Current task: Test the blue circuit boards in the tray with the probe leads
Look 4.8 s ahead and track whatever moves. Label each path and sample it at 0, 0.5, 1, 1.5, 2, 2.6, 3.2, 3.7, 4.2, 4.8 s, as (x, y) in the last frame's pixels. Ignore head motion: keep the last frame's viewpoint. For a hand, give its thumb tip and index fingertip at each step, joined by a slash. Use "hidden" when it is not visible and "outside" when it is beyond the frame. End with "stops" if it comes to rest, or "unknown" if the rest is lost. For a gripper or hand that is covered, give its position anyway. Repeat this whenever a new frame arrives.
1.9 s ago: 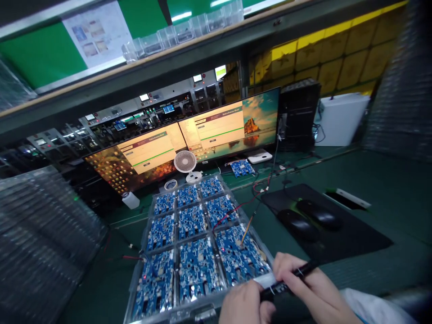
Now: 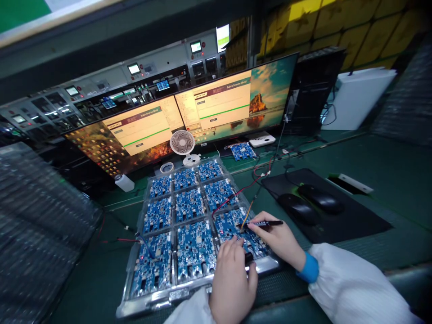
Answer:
black marker pen: (263, 224) (272, 220) (267, 233) (282, 249) (282, 228) (266, 226) (267, 218) (260, 209) (269, 207) (266, 205)
black marker cap: (248, 258) (240, 247) (238, 244) (250, 251) (269, 200) (262, 202) (272, 201) (264, 195) (272, 191) (269, 186)
orange-yellow probe lead: (248, 214) (248, 214) (248, 214) (248, 214) (248, 214) (248, 214) (245, 206) (226, 203) (221, 204) (236, 217)
red and black power lead: (226, 202) (226, 202) (226, 202) (226, 202) (220, 192) (226, 194) (233, 199) (234, 205) (233, 204) (234, 208)
clear tray of blue circuit boards: (190, 214) (190, 214) (190, 214) (190, 214) (190, 214) (190, 214) (190, 214) (190, 214) (196, 210) (198, 210)
left hand: (250, 265)/(246, 243) (241, 253)/(243, 243) (237, 250)/(241, 246) (241, 247)/(247, 247) (209, 219)/(214, 211) (218, 219)/(223, 211) (237, 224)/(239, 218) (220, 215)/(225, 225) (217, 215)/(221, 226) (227, 230)/(235, 239)
right hand: (249, 224)/(252, 226) (259, 219)/(264, 223) (253, 234)/(258, 237) (265, 250)/(267, 254) (269, 224)/(261, 223) (258, 228)/(251, 224) (258, 229)/(257, 221) (248, 219)/(255, 210) (260, 217)/(267, 208) (259, 216)/(257, 212)

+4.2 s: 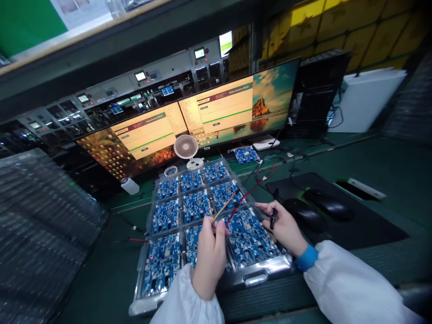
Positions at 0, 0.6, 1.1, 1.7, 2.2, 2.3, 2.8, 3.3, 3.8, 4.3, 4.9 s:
black marker pen: (273, 212) (269, 210) (269, 221) (251, 227) (265, 213) (267, 208) (272, 207) (272, 209) stops
black marker cap: (276, 195) (273, 191) (270, 200) (246, 209) (260, 199) (264, 195) (269, 191) (270, 193) stops
orange-yellow probe lead: (223, 208) (238, 222) (234, 223) (222, 214) (220, 211) (221, 211) (224, 214) (227, 219) (228, 223) (227, 220) (225, 220)
red and black power lead: (236, 209) (237, 213) (256, 235) (257, 245) (269, 231) (272, 228) (274, 227) (274, 230) stops
left hand: (219, 220)/(223, 230) (230, 235)/(238, 244) (224, 235)/(231, 243) (211, 229)/(217, 229) (211, 225)/(216, 225) (212, 223)/(218, 224) (215, 233)/(218, 232) (219, 238)/(222, 238) (219, 240)/(222, 242) (219, 238)/(223, 240) (217, 237)/(221, 239)
right hand: (264, 222)/(271, 213) (263, 221)/(260, 217) (261, 230)/(260, 237) (255, 240)/(239, 235) (272, 223)/(261, 226) (274, 220)/(265, 225) (278, 220)/(265, 219) (280, 223)/(261, 217) (275, 226)/(259, 219) stops

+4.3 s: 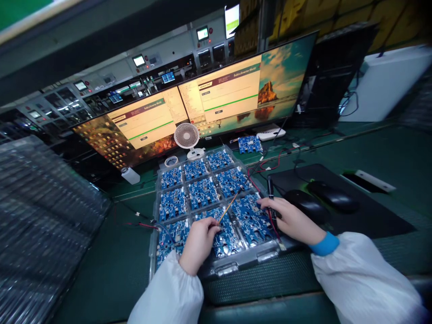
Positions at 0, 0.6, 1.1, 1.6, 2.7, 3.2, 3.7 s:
black marker pen: (272, 202) (272, 201) (272, 202) (261, 206) (239, 256) stops
black marker cap: (270, 186) (270, 186) (270, 187) (256, 191) (230, 238) stops
red and black power lead: (271, 220) (272, 219) (271, 220) (249, 224) (233, 192) stops
left hand: (218, 227)/(222, 229) (217, 226)/(220, 228) (218, 229)/(221, 230) (218, 227)/(221, 225) (219, 205)/(225, 206) stops
right hand: (276, 217)/(260, 209) (274, 216)/(259, 209) (273, 216)/(259, 210) (267, 213)/(245, 207) (245, 272)/(238, 263) (247, 275)/(237, 266) (248, 274)/(238, 266)

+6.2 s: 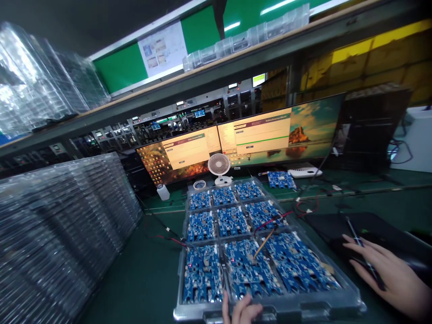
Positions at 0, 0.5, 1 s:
black marker pen: (364, 252) (370, 251) (373, 252)
right hand: (352, 262)/(341, 245) (357, 260)/(347, 244) (357, 261)/(351, 245)

